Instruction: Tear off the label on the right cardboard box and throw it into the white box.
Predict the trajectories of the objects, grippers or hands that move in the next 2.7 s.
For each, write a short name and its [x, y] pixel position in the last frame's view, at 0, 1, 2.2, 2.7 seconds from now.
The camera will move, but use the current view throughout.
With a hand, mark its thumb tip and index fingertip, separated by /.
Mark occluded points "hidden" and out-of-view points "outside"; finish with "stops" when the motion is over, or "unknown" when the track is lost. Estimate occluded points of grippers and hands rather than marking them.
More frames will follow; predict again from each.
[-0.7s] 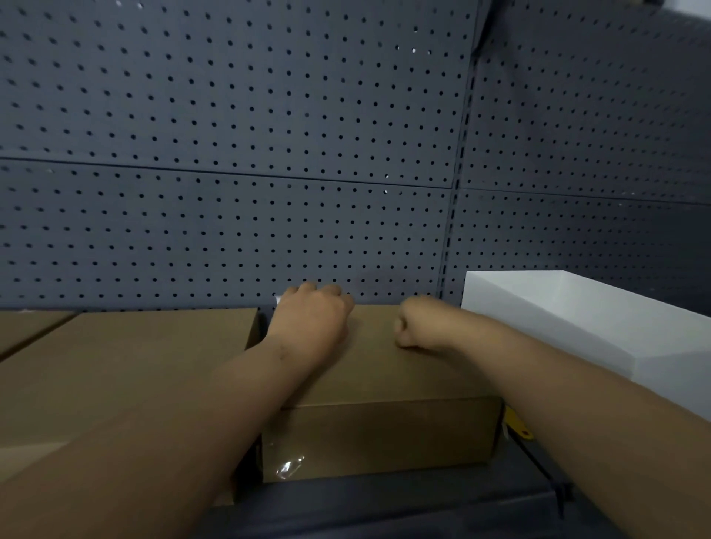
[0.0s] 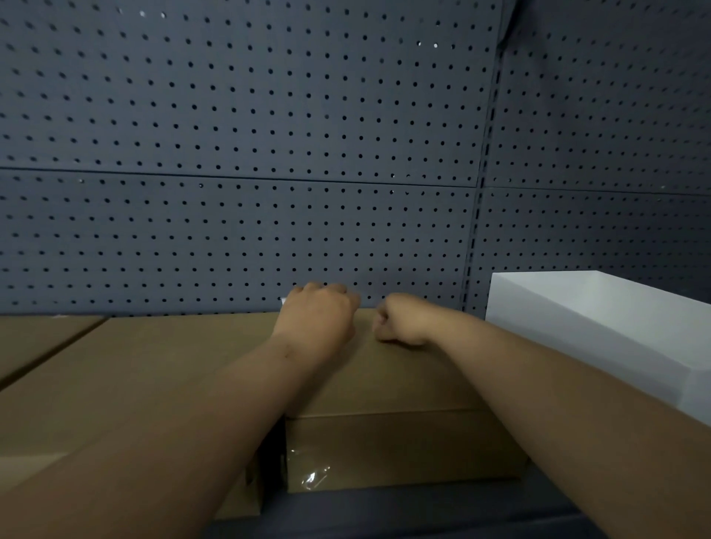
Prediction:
torn white paper label: [283, 301] [341, 291] hidden [622, 324]
left hand: [338, 301]/[346, 302] [403, 293]/[409, 288] [658, 274]/[622, 287] [630, 286]/[600, 297]
right hand: [384, 328]/[391, 333] [506, 329]/[507, 341] [696, 283]/[691, 293] [688, 299]/[693, 308]

